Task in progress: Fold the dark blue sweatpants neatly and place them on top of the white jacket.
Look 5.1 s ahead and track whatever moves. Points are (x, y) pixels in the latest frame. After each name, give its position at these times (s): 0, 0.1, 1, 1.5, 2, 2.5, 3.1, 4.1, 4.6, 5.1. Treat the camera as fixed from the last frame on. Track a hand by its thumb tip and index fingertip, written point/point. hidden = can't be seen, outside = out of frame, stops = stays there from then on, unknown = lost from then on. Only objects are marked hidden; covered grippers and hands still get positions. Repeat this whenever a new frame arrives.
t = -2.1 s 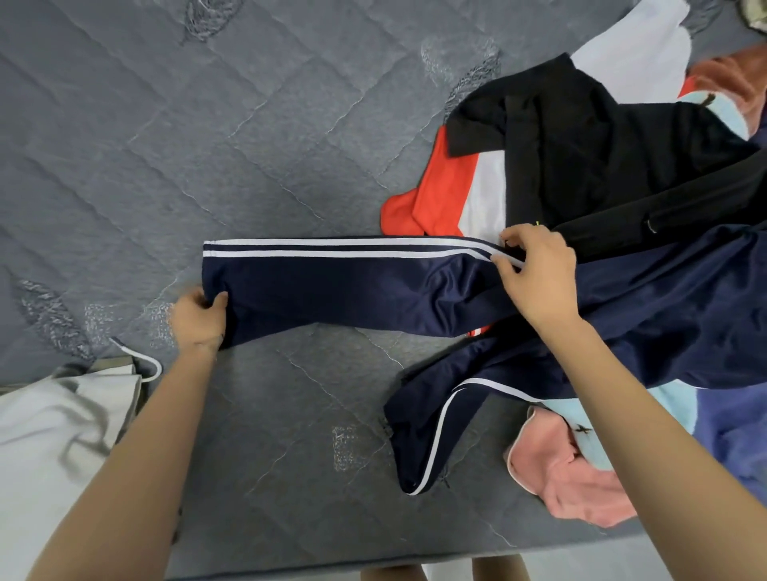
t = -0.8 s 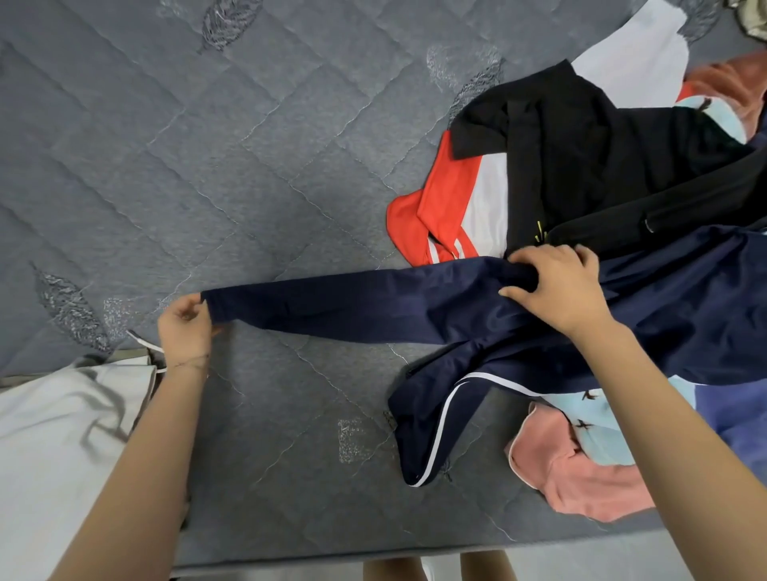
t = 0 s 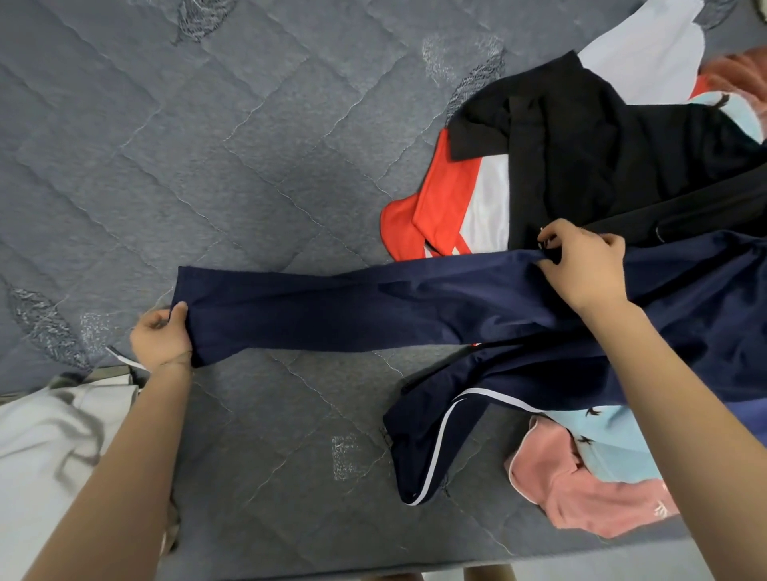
dark blue sweatpants with white stripes: (527, 317) (532, 315) (575, 305) (551, 295) (586, 315) (537, 315) (513, 302) (519, 304) (529, 305) (677, 315)
left hand: (182, 304)/(185, 318) (186, 304)/(187, 313) (510, 223)/(511, 225) (439, 384)/(407, 355) (389, 398)/(389, 394) (298, 343)/(293, 342) (279, 359)/(273, 363) (342, 338)/(330, 299) (459, 317)/(436, 269) (761, 313)/(742, 253)
right hand: (541, 256)/(546, 238) (546, 241)/(546, 235) (657, 215)/(650, 217) (563, 356)/(563, 323) (598, 327)/(593, 330) (541, 279)/(544, 270) (420, 283)/(418, 285) (425, 322)/(435, 289) (521, 309)/(544, 250) outside

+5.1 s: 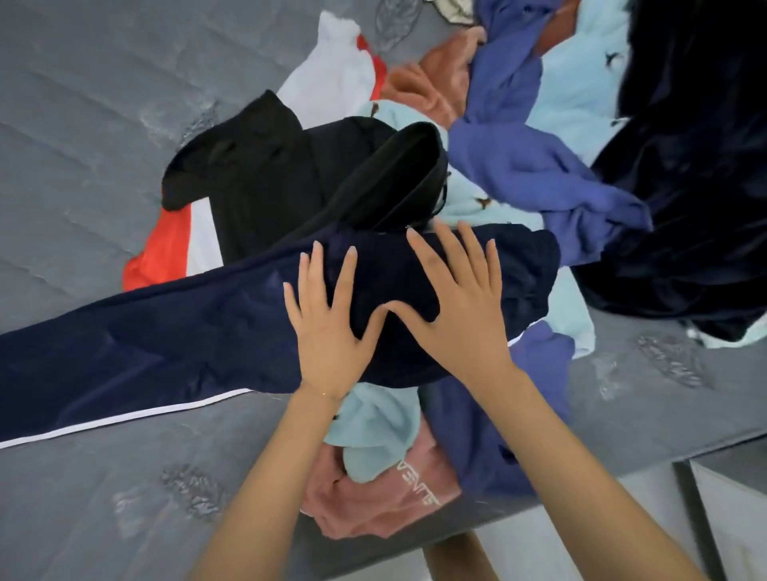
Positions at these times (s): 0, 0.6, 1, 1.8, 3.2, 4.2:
dark blue sweatpants with white stripes: (258, 326) (283, 317) (273, 328) (180, 351) (37, 385) (70, 362)
left hand: (381, 300)/(348, 251) (403, 299)/(358, 249) (444, 306)/(416, 270) (235, 359)/(253, 338) outside (105, 410)/(117, 380)
right hand: (391, 292)/(417, 229) (505, 273)/(541, 247) (421, 272)/(436, 267) (233, 383)/(228, 334) (51, 327)/(52, 310) (197, 362)/(217, 346)

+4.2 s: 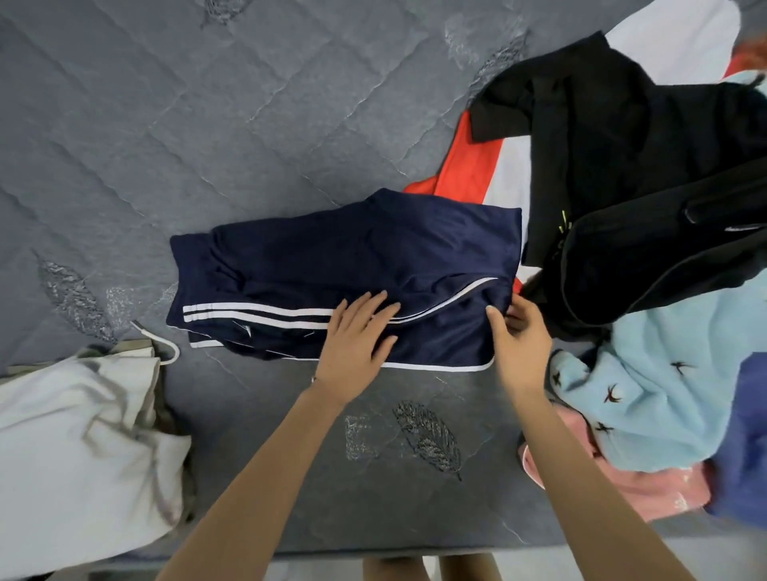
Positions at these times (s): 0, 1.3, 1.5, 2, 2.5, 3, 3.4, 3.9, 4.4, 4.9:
dark blue sweatpants with white stripes: (354, 276) (378, 290) (374, 289) (369, 281) (384, 278) (368, 279) (359, 284) (320, 294) (288, 305) (246, 296)
left hand: (392, 333)/(393, 306) (511, 261)/(499, 223) (525, 260)/(513, 226) (517, 255)/(506, 240) (515, 217)/(504, 221) (454, 244)/(446, 209) (333, 310)/(305, 280) (311, 313)/(303, 286) (296, 339)/(284, 301) (183, 331)/(152, 300)
right hand: (489, 308)/(504, 296) (509, 358)/(513, 353) (513, 365)/(512, 358) (509, 368)/(512, 359) (493, 386)/(507, 372) (476, 299)/(520, 280) (486, 297)/(498, 274) (392, 286)/(405, 245) (330, 278)/(332, 237) (271, 308)/(278, 260)

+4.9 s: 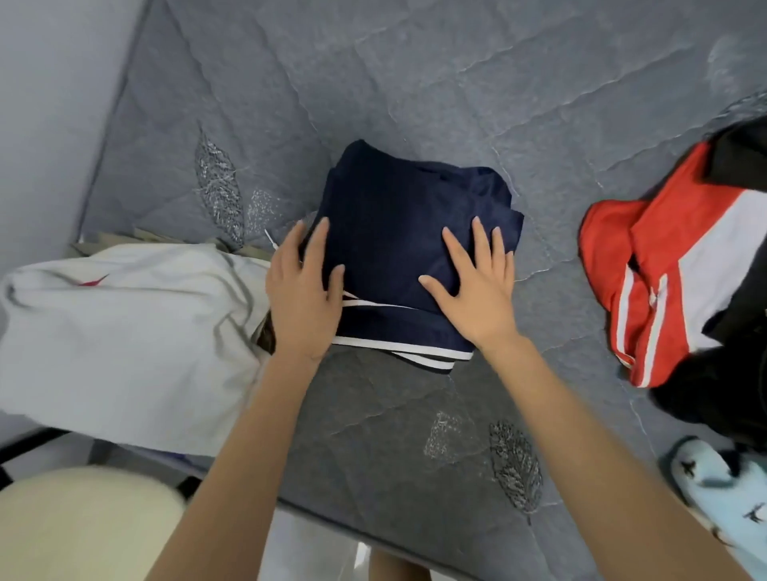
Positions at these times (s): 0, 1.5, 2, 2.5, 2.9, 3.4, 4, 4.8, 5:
dark blue sweatpants with white stripes: (407, 252) (439, 332) (469, 334) (469, 338) (478, 354) (479, 359) (385, 334) (215, 321) (220, 316)
left hand: (338, 264)/(321, 219) (399, 447)/(350, 411) (361, 428)/(361, 405) (370, 429)/(364, 418) (343, 420)/(351, 417) (399, 384)/(377, 369) (153, 375)/(145, 352) (10, 345)/outside (101, 368)/(96, 317)
right hand: (423, 274)/(447, 227) (463, 374)/(498, 351) (507, 380)/(520, 363) (502, 387)/(502, 379) (507, 407)/(517, 399) (499, 388)/(510, 373) (332, 402)/(351, 365) (120, 359)/(145, 290) (129, 393)/(163, 339)

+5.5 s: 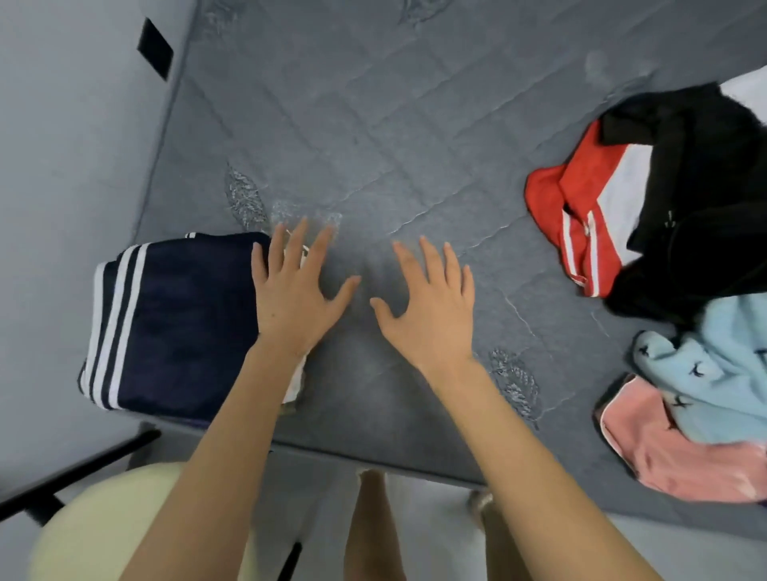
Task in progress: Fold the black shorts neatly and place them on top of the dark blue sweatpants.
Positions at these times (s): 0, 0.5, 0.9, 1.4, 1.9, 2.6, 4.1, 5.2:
black shorts with yellow print: (701, 210) (701, 210) (701, 210) (701, 210) (692, 209) (711, 198) (667, 222) (613, 206)
left hand: (354, 276)/(326, 230) (656, 295)/(607, 241) (736, 279)/(681, 229) outside/(706, 220) (700, 293)/(670, 258) (715, 229)/(720, 239) unknown
right hand: (374, 295)/(397, 238) (719, 307)/(748, 259) outside outside outside outside unknown

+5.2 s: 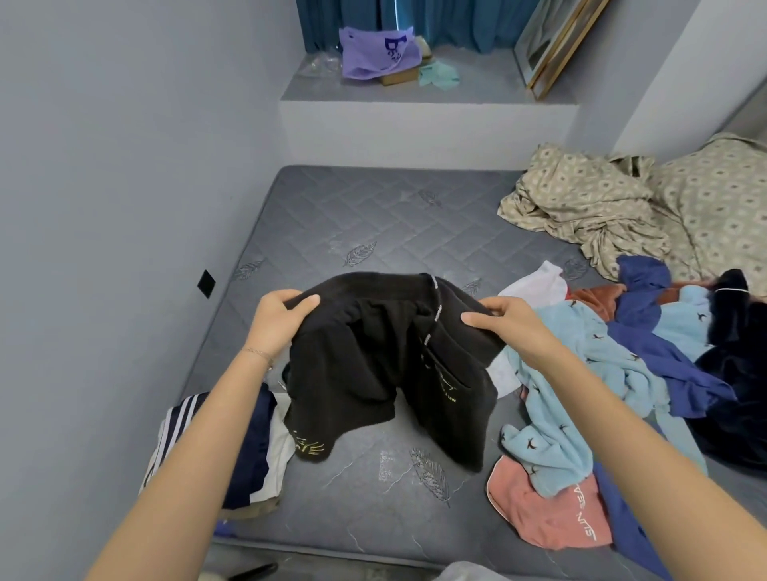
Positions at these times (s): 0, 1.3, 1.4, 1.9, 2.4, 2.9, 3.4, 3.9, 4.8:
black shorts with yellow print: (395, 353) (396, 357) (395, 361) (415, 365) (446, 384) (461, 396) (447, 404) (431, 387) (403, 399)
left hand: (316, 299)/(318, 310) (410, 326)/(421, 306) (415, 338)/(423, 315) (379, 331)/(382, 300) (391, 353)/(386, 358) (438, 391)/(431, 371) (447, 412)/(436, 387) (434, 373)/(435, 376) (393, 421)/(386, 400)
right hand: (461, 320)/(459, 317) (403, 283)/(410, 302) (408, 307)/(421, 307) (416, 341)/(407, 321) (513, 364)/(510, 351) (531, 394)/(539, 385) (515, 398)/(521, 388) (440, 389)/(441, 375) (412, 387)/(424, 375)

